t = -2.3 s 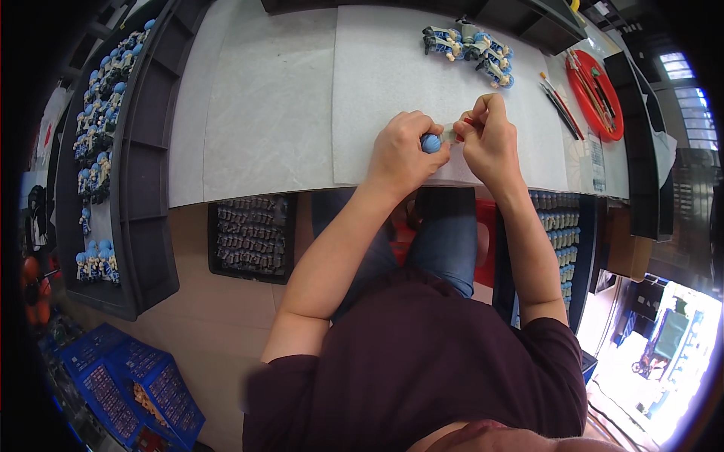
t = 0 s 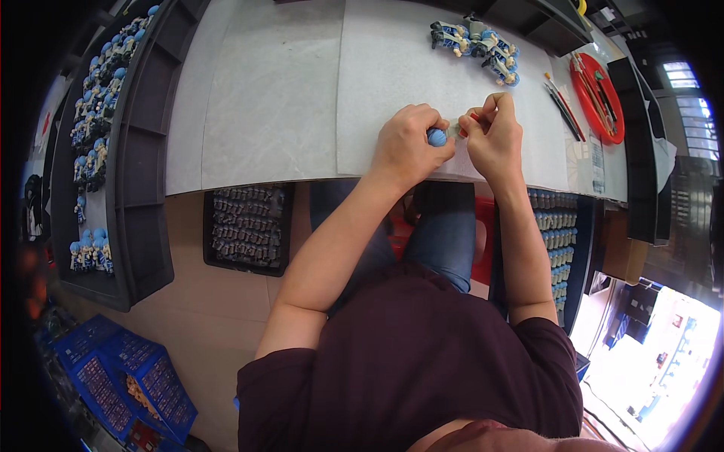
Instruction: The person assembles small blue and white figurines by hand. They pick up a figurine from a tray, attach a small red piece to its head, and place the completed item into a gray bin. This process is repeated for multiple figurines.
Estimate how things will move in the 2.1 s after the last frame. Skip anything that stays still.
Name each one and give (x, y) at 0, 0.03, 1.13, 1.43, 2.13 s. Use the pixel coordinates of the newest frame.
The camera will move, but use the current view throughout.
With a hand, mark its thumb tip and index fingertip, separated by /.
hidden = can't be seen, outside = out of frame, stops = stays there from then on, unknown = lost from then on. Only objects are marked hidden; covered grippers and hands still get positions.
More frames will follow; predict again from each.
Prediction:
right hand: (462, 114)/(479, 107) (461, 113)/(477, 106) (465, 108)/(486, 103) (474, 115)/(492, 108) (476, 115)/(495, 110)

